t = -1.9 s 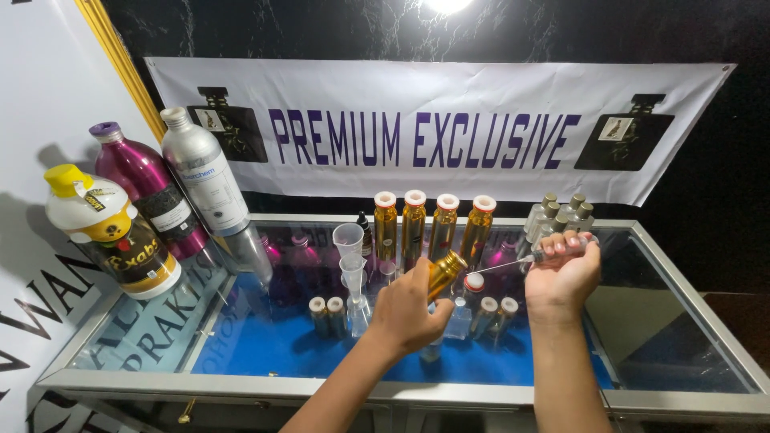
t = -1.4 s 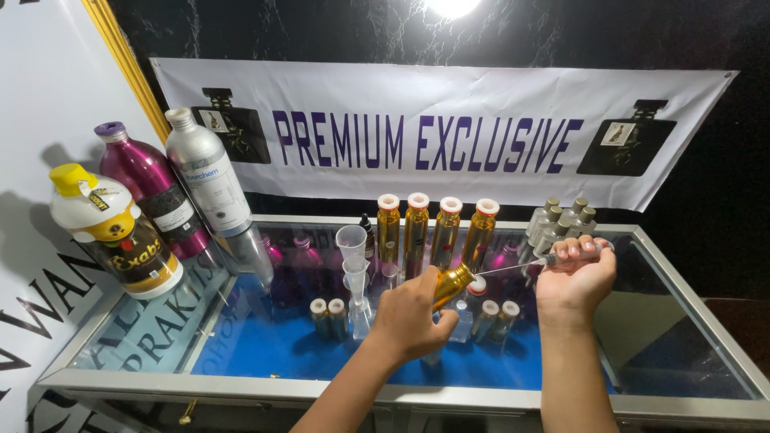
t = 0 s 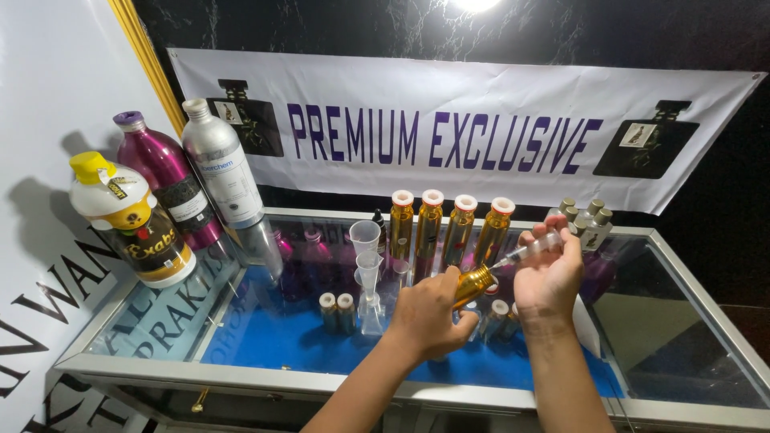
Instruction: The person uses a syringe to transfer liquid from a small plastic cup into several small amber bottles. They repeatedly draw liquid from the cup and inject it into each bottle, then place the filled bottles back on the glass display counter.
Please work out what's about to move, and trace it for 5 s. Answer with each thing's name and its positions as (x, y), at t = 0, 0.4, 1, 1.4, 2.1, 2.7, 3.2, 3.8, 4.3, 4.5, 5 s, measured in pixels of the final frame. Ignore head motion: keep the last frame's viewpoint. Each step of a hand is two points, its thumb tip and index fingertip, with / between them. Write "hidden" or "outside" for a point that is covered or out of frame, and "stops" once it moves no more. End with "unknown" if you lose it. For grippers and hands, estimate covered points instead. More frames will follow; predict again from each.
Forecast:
gold metal bottle: (463, 290) (462, 290) (461, 288) (460, 288) (462, 287) (462, 283) (448, 270) stops
clear syringe with long needle: (534, 248) (531, 249) (528, 245) (529, 245) (541, 246) (561, 258) (579, 262) (536, 271) (525, 294) (525, 296) (525, 312)
left hand: (467, 313)/(456, 292) (467, 311)/(455, 289) (467, 311)/(454, 288) (466, 313)/(456, 288) (468, 313)/(457, 288) (468, 311)/(457, 286) (461, 290)/(448, 263) (450, 305)/(439, 264) (450, 309)/(439, 271) (451, 307)/(439, 269) (456, 303)/(439, 280)
right hand: (562, 230)/(561, 218) (567, 231)/(561, 223) (563, 225)/(558, 223) (574, 224)/(561, 223) (589, 223)/(571, 222) (605, 249)/(588, 248) (617, 265)/(604, 264) (533, 232)/(534, 233) (516, 283)/(522, 281) (513, 283)/(526, 279) (495, 262)/(503, 264)

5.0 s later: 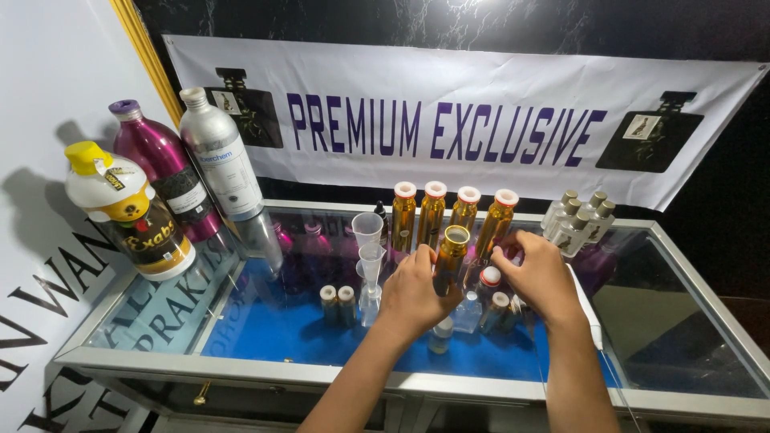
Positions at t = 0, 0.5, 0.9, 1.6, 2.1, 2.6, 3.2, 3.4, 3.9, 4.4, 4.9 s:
gold metal bottle: (449, 259) (456, 245) stops
clear syringe with long needle: (522, 301) (520, 306) (515, 299) (526, 294) (545, 258) (573, 258) (576, 265) (569, 264) stops
small clear plastic measuring cup: (372, 267) (372, 267) (372, 267) (372, 267) (397, 272) (436, 277) (449, 293) (455, 289) (461, 285) stops
left hand: (454, 291)/(437, 269) (456, 276)/(441, 257) (443, 273)/(440, 271) (379, 267)/(365, 241) (405, 274)/(400, 250) (450, 285)/(446, 276) (457, 298)/(453, 293) (456, 291)/(462, 294) (460, 281)/(457, 301) stops
right hand: (493, 252)/(501, 254) (489, 265)/(505, 264) (496, 269)/(509, 267) (517, 243)/(517, 252) (556, 222)/(548, 227) (615, 230)/(588, 245) (615, 251)/(600, 267) (613, 246)/(590, 262) (605, 244)/(587, 261) stops

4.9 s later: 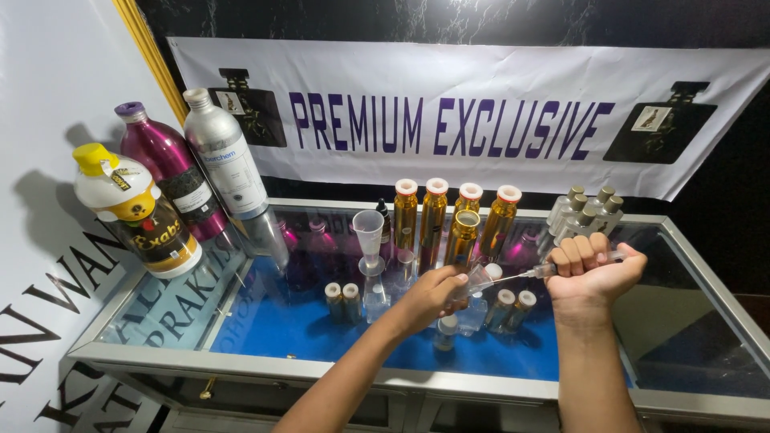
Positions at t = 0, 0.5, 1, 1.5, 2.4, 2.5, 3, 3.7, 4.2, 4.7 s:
small clear plastic measuring cup: (470, 284) (470, 284) (470, 283) (470, 283) (470, 283) (470, 284) (469, 284) (467, 283) (464, 276) (457, 273)
left hand: (465, 279)/(461, 297) (465, 279)/(464, 297) (465, 279)/(464, 296) (465, 279)/(462, 297) (465, 280)/(463, 298) (465, 280)/(466, 296) (464, 279)/(470, 293) (461, 286)/(478, 287) (459, 283)/(475, 271) (458, 278)/(473, 275)
right hand: (620, 244)/(603, 263) (617, 243)/(602, 256) (614, 243)/(602, 256) (609, 244)/(601, 254) (601, 248)/(601, 252) (602, 249)/(601, 252) (602, 248)/(602, 251) (599, 251)/(602, 253) (619, 252)/(603, 253) (598, 253)/(604, 245)

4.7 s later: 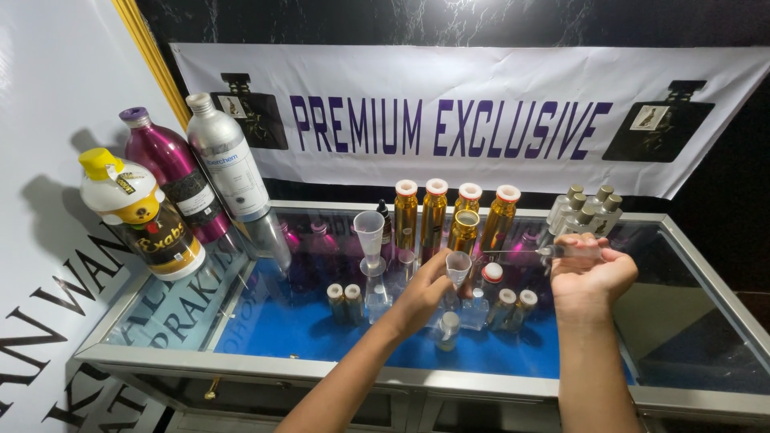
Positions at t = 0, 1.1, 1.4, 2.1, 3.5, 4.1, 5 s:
gold metal bottle: (461, 241) (461, 241) (461, 241) (461, 241) (461, 241) (457, 249) (462, 286)
clear syringe with long needle: (576, 251) (547, 247) (541, 246) (539, 247) (542, 254) (582, 259) (591, 270)
small clear plastic measuring cup: (456, 274) (427, 276) (392, 276) (357, 276) stops
left hand: (457, 279)/(472, 276) (431, 299)/(419, 306) (394, 296)/(386, 304) (376, 288)/(337, 263) (443, 277)/(443, 262) (470, 267)/(455, 240) (454, 304)/(459, 285)
right hand: (598, 252)/(603, 245) (544, 230)/(543, 223) (533, 236)/(533, 232) (531, 238)/(532, 230) (552, 222)/(543, 224) (618, 230)/(594, 246) (640, 258)/(615, 274)

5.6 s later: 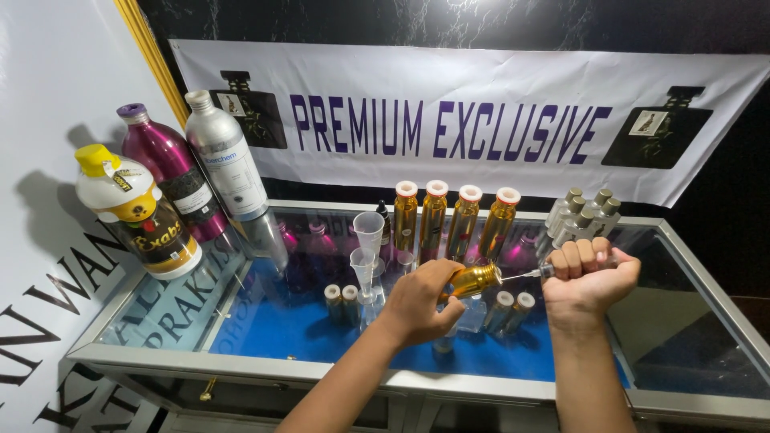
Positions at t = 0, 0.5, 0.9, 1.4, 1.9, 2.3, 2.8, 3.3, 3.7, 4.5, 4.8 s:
gold metal bottle: (466, 283) (467, 278) (450, 257) (455, 259) (452, 261) (454, 261) (456, 263) (472, 267) stops
clear syringe with long needle: (577, 266) (582, 262) (591, 241) (542, 259) (526, 282) (520, 284) (510, 288) stops
white and red bottle cap: (490, 275) (490, 275) (490, 275) (490, 275) (490, 275) (490, 276) (500, 243) (485, 241) (482, 243) stops
left hand: (460, 301)/(462, 284) (458, 298)/(462, 283) (447, 282)/(451, 255) (451, 288)/(453, 255) (458, 284)/(455, 250) (462, 291)/(458, 259) (460, 297)/(458, 261) (473, 302)/(476, 262) (473, 301)/(474, 268) stops
right hand: (611, 251)/(600, 267) (631, 258)/(606, 254) (607, 242)/(624, 223) (525, 264)/(540, 235) (515, 290)/(527, 271) (497, 277)/(490, 255) (494, 254)/(507, 233) (489, 255)/(488, 230) (489, 259)/(481, 229) (475, 255)/(475, 231) (488, 252)/(476, 231)

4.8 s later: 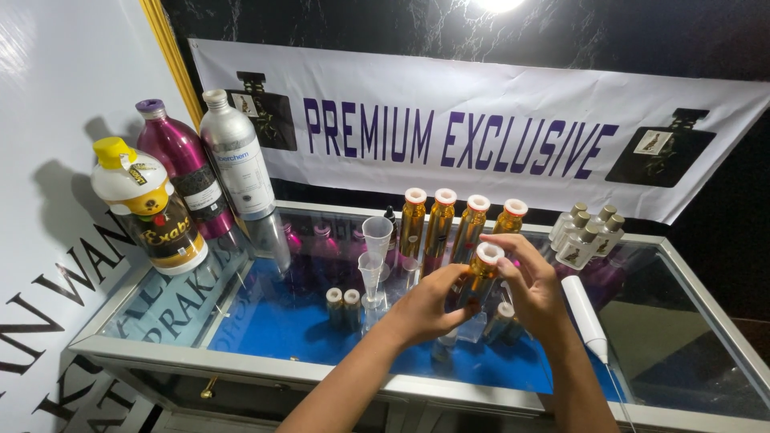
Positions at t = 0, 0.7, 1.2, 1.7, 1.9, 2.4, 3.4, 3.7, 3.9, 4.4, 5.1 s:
gold metal bottle: (476, 278) (479, 277) (477, 277) (477, 277) (477, 277) (476, 278) (477, 279) (492, 263) (504, 261) (526, 248) (531, 239)
clear syringe with long needle: (509, 297) (515, 298) hidden hidden hidden hidden hidden hidden hidden (529, 311) (528, 305)
white and red bottle cap: (488, 253) (493, 252) (489, 252) (490, 252) (490, 252) (491, 253) (490, 252) (505, 236) (518, 234) (541, 223) (546, 214)
left hand: (479, 308)/(479, 276) (481, 308)/(481, 276) (482, 307)/(481, 277) (482, 307)/(481, 276) (482, 307)/(481, 278) (483, 309)/(479, 276) (481, 315)/(473, 279) (473, 315)/(470, 275) (472, 313)/(470, 276) (469, 310)/(471, 287) (467, 311)/(470, 291)
right hand: (494, 260)/(482, 239) (502, 256)/(488, 234) (487, 265)/(483, 242) (490, 263)/(483, 241) (483, 267)/(497, 233) (482, 266)/(494, 241) (464, 302)/(479, 270) (482, 281)/(499, 259) (490, 277)/(518, 257) (513, 271)/(541, 254) (515, 266)/(539, 261)

